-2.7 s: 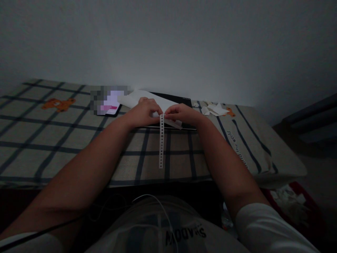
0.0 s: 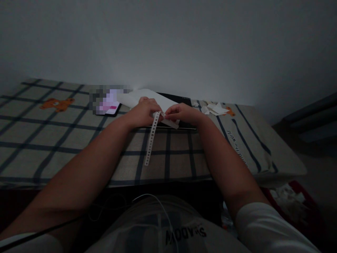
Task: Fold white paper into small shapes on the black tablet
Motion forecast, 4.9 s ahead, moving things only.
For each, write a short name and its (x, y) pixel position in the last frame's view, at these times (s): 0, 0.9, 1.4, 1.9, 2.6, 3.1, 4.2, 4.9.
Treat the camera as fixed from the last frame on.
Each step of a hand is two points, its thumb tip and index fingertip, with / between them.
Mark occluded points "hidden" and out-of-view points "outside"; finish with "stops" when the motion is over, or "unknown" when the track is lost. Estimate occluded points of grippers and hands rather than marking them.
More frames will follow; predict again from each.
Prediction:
perforated white paper strip: (153, 134) (155, 133) (147, 133) (142, 134) (152, 130) (150, 130) (147, 130) (149, 125)

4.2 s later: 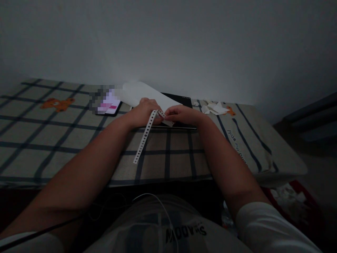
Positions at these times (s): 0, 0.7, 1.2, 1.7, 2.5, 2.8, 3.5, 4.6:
perforated white paper strip: (147, 130) (148, 125) (163, 127) (147, 126) (144, 133) (150, 134) (165, 136) (170, 146)

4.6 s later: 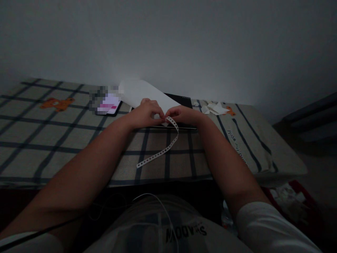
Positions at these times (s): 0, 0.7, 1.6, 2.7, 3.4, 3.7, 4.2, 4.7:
white paper sheet: (146, 97) (146, 97) (149, 110) (164, 106) stops
perforated white paper strip: (170, 146) (170, 146) (198, 105) (196, 100) (172, 79) (166, 86) (163, 89) (158, 90)
left hand: (166, 122)/(163, 121) (164, 120)/(163, 120) (182, 121)/(180, 122) (188, 116)/(187, 115) (169, 96)/(165, 98) (164, 93)/(162, 94) (162, 93)/(160, 94) (158, 91)/(156, 94)
right hand: (167, 122)/(166, 123) (168, 120)/(168, 121) (189, 82)/(190, 90) (191, 79)/(191, 87) (171, 106)/(172, 110) (171, 112)/(172, 116) (170, 114)/(172, 119) (168, 112)/(172, 116)

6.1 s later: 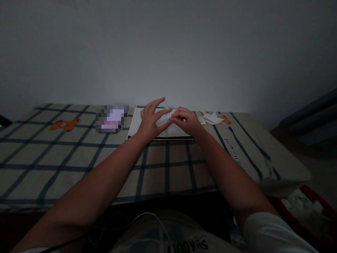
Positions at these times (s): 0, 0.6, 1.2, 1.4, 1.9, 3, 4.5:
perforated white paper strip: (170, 118) (165, 115) (162, 119) (162, 119) (163, 121) (168, 113) (167, 116)
left hand: (173, 122)/(171, 111) (167, 115)/(163, 116) (163, 111)/(156, 111) (163, 111)/(156, 110) (162, 110)/(156, 111) (170, 118)/(165, 120) (172, 121)/(166, 122)
right hand: (170, 120)/(170, 121) (170, 115)/(169, 115) (163, 126)/(166, 130) (162, 127)/(166, 130) (164, 126)/(166, 132) (167, 121)/(169, 118) (167, 119)/(168, 119)

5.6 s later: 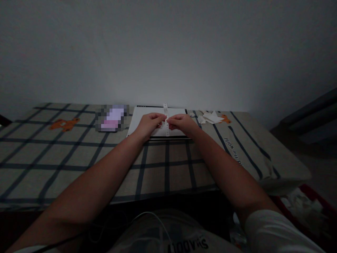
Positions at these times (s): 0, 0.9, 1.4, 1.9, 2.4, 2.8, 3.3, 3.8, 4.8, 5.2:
perforated white paper strip: (166, 119) (168, 127) (166, 130) (167, 132) (166, 136) (169, 131) (167, 120) (167, 117) (159, 114) (161, 116)
left hand: (168, 117)/(165, 119) (170, 118)/(167, 119) (168, 118)/(166, 120) (169, 118)/(167, 119) (167, 118)/(165, 120) (170, 120)/(169, 122) (170, 118)/(167, 120) (169, 116)/(166, 117) (162, 112)/(158, 115) (160, 114)/(160, 115)
right hand: (165, 121)/(167, 123) (167, 119)/(169, 122) (165, 117)/(168, 119) (167, 118)/(169, 120) (165, 118)/(168, 121) (170, 114)/(172, 116) (168, 112)/(171, 114) (165, 120)/(169, 120) (163, 126)/(163, 126) (163, 128)/(162, 129)

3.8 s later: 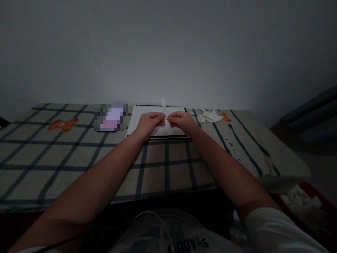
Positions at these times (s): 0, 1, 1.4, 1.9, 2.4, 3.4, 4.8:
perforated white paper strip: (166, 117) (159, 113) (160, 115) (162, 120) (161, 117) (161, 118) (169, 122)
left hand: (168, 115)/(165, 116) (161, 112)/(157, 114) (159, 113)/(159, 115) (161, 116)/(161, 114) (161, 117)/(162, 113) (164, 118)/(162, 113) (169, 118)/(167, 119)
right hand: (165, 119)/(168, 119) (162, 125)/(162, 126) (162, 127)/(162, 128) (162, 131)/(162, 132) (162, 130)/(163, 131) (163, 127)/(164, 128) (168, 116)/(168, 118)

